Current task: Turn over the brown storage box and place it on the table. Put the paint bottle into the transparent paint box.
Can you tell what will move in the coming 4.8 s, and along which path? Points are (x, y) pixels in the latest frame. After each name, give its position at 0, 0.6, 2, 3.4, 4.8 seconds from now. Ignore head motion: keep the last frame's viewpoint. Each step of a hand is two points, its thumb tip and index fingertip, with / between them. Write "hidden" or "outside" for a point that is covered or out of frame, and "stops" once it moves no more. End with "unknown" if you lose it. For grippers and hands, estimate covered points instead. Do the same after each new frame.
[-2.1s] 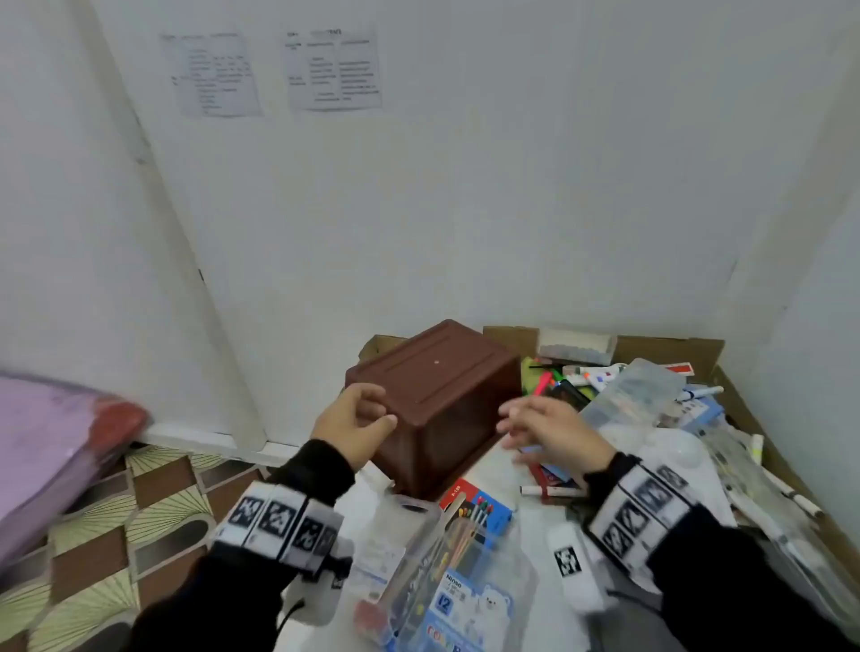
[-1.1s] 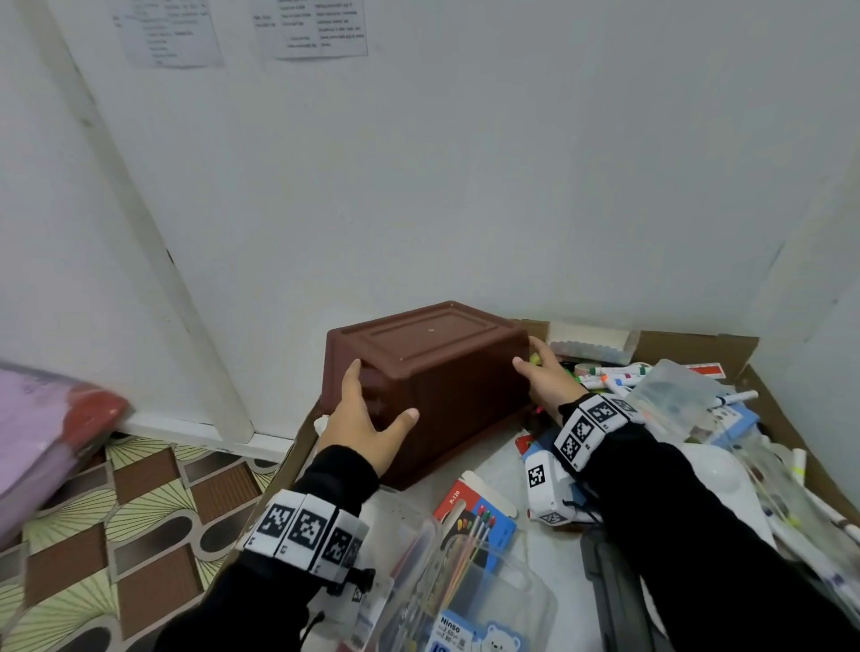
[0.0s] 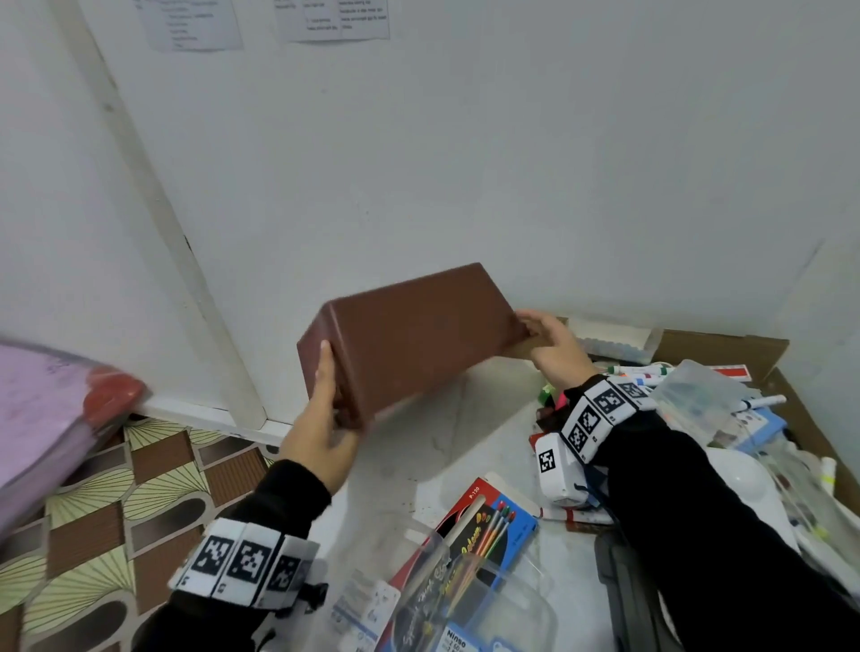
brown storage box: (410, 343) (394, 301) (438, 386) (433, 394) (433, 394)
transparent paint box: (696, 399) (696, 399) (696, 399) (696, 399) (696, 417)
left hand: (361, 419)/(321, 335) (238, 269)/(264, 289) (348, 373)/(330, 341) outside (665, 453)/(629, 416)
right hand: (540, 359)/(515, 315) (537, 311)/(541, 315) (508, 404)/(536, 363) outside (727, 384)/(741, 368)

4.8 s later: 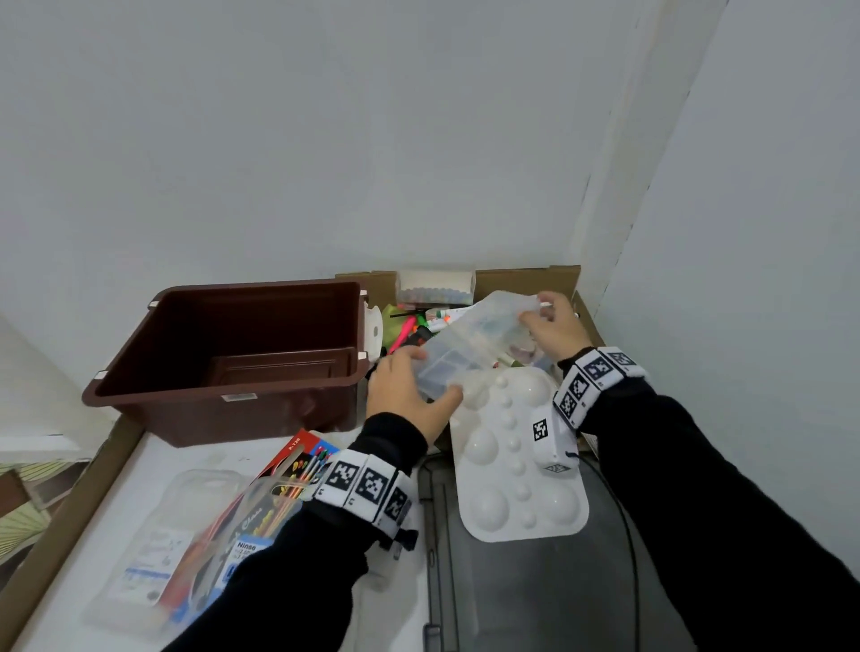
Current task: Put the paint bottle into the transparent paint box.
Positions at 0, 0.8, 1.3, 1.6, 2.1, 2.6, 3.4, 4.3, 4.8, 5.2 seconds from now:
transparent paint box: (481, 343) (534, 555) (537, 593) (530, 600) (516, 604) (526, 594) (495, 595) stops
white paint palette: (515, 454) (515, 454) (515, 454) (515, 454) (515, 454) (515, 454) (515, 454) (475, 452) (395, 485) (347, 510)
clear paint box lid: (608, 442) (608, 442) (608, 442) (608, 442) (608, 442) (608, 442) (608, 442) (595, 431) (531, 409) (438, 421)
left hand: (455, 380)/(428, 353) (409, 525)/(415, 552) (430, 576)/(422, 605) (422, 584)/(410, 617) (385, 592)/(395, 594) (394, 594)/(417, 565) (381, 602)/(368, 553) (412, 446)/(442, 434) (316, 478)/(347, 461) (284, 479)/(296, 458)
right hand: (519, 310)/(533, 294) (651, 544)/(650, 552) (661, 578)/(651, 577) (654, 584)/(645, 579) (661, 607)/(638, 591) (646, 614)/(641, 577) (623, 628)/(623, 571) (578, 504)/(618, 439) (517, 492)/(550, 409) (422, 488)/(457, 422)

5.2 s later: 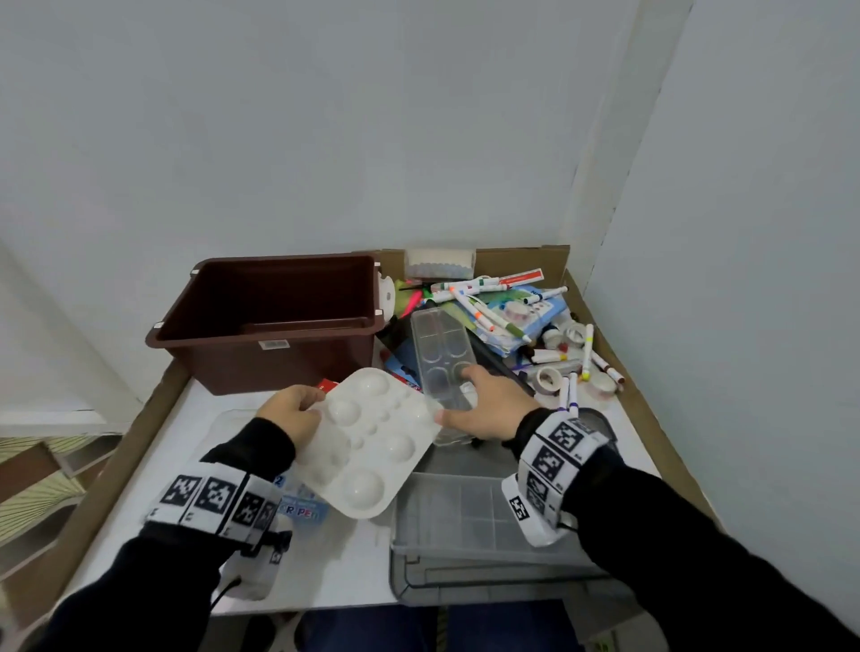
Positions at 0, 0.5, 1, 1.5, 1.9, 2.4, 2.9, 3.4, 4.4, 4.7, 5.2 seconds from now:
white paint palette: (365, 441) (385, 439) stops
clear paint box lid: (443, 366) (480, 393) stops
white paint bottle: hidden (558, 332) (555, 330) (573, 318) (605, 336) (605, 355) (613, 364) (616, 400) (581, 502) (579, 500) (568, 512)
ochre yellow paint bottle: hidden hidden hidden hidden hidden hidden (540, 347) (556, 329) (522, 492) (529, 497) (531, 505)
left hand: (315, 409)/(323, 396) (453, 352)/(461, 344) (520, 353)/(539, 336) (523, 343)/(536, 328) (534, 349)/(558, 327) (544, 339)/(554, 327) (541, 347)/(545, 330) (571, 336)/(566, 324) (520, 502)/(533, 468) (530, 504)/(541, 468) (533, 506)/(537, 472)
right hand: (430, 413)/(459, 367) (515, 385)/(514, 386) (553, 329)/(554, 322) (561, 324)/(577, 319) (586, 344)/(590, 338) (579, 362)/(590, 354) (586, 372)/(598, 365) (590, 399)/(590, 405) (573, 526)/(564, 482) (574, 517)/(564, 476) (563, 532)/(552, 491)

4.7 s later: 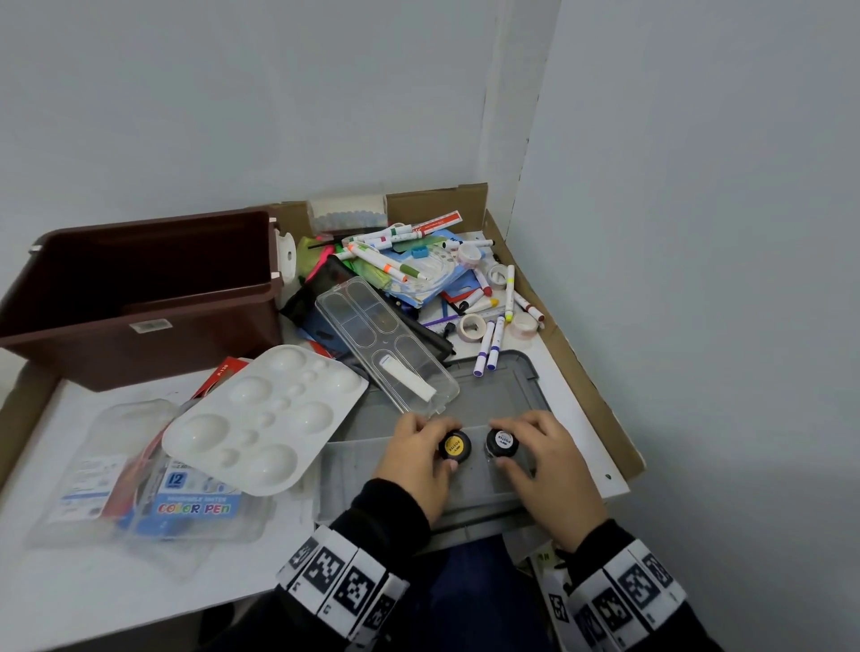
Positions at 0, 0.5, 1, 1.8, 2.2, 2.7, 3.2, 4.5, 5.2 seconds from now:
clear paint box lid: (387, 347) (387, 347) (387, 347) (387, 347) (377, 349) (388, 331) (483, 320) (475, 311) (484, 370)
black mesh pouch: (363, 319) (363, 319) (363, 319) (363, 319) (363, 319) (363, 319) (382, 322) (433, 330) (418, 341)
left hand: (454, 454)/(463, 416) (457, 456)/(461, 421) (453, 455)/(460, 420) (428, 455)/(445, 421) (328, 402)/(342, 375) (336, 319)/(326, 295) (373, 347)/(357, 273) (424, 343)/(407, 341) (361, 335)/(364, 346)
right hand: (497, 459)/(487, 420) (488, 475)/(475, 438) (487, 470)/(473, 436) (488, 455)/(474, 426) (404, 368)/(409, 343) (381, 358)/(393, 300) (470, 325)/(488, 293) (459, 326)/(465, 271) (415, 300)/(397, 294)

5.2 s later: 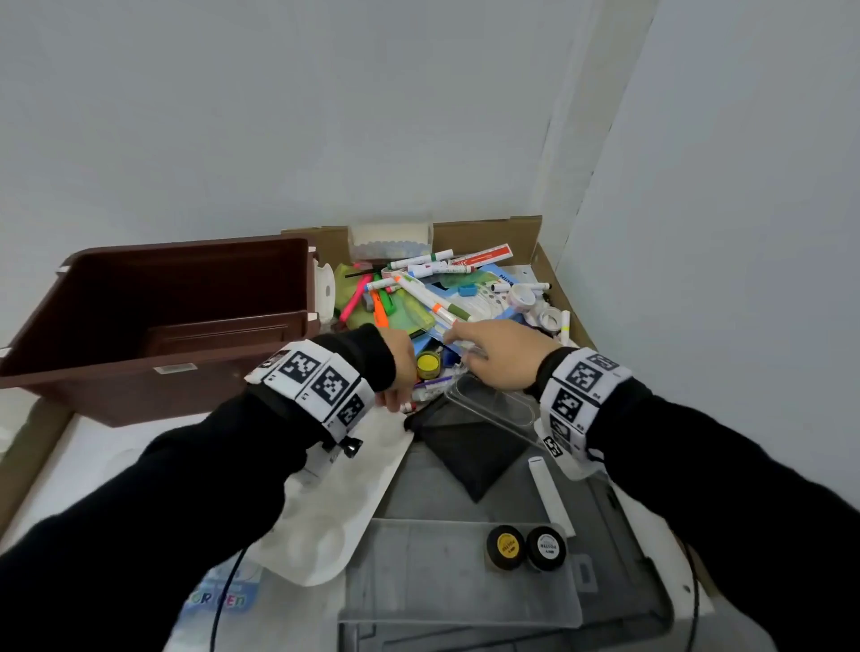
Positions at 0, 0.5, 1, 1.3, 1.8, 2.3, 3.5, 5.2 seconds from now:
lemon yellow paint bottle: (427, 364) (432, 364) (425, 353) (421, 345) (385, 393) (467, 526) (518, 596) hidden
blue paint bottle: hidden hidden (455, 348) (450, 357) (457, 342) (546, 532) (554, 594) hidden
left hand: (403, 391)/(405, 403) (425, 364)/(444, 349) (434, 357)/(434, 339) (426, 353)/(414, 330) (401, 404)/(407, 391) (477, 558)/(493, 505) (524, 608)/(507, 584) unknown
right hand: (465, 353)/(443, 342) (463, 346)/(442, 345) (467, 343)/(446, 334) (454, 355)/(456, 341) (457, 350)/(462, 327) (542, 554)/(530, 520) (547, 619)/(542, 580) (433, 339)/(408, 323)

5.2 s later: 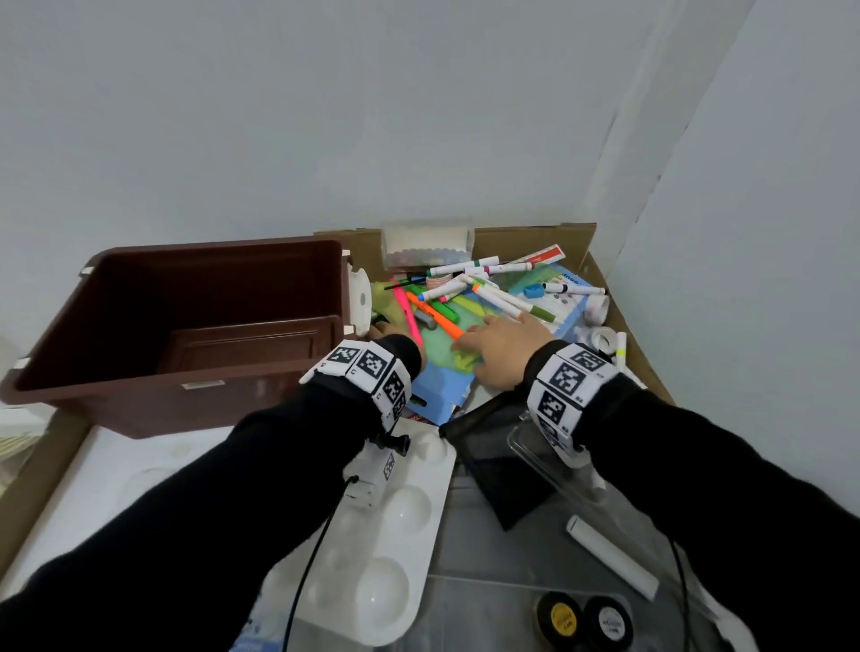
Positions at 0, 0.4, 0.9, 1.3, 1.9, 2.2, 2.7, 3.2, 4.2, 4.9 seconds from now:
red paint bottle: hidden hidden hidden (423, 369) (256, 452) (279, 462) (380, 563) (441, 650) (471, 620) (469, 624)
green paint bottle: hidden hidden hidden hidden hidden (385, 321) (501, 507) (528, 648) (517, 621) (511, 618)
right hand: (475, 360)/(447, 339) (489, 364)/(453, 344) (480, 358)/(458, 345) (465, 344)/(450, 347) (375, 328)/(379, 307) (378, 331)/(381, 309) (503, 510)/(485, 482) outside/(519, 644) outside/(511, 599) outside/(498, 583)

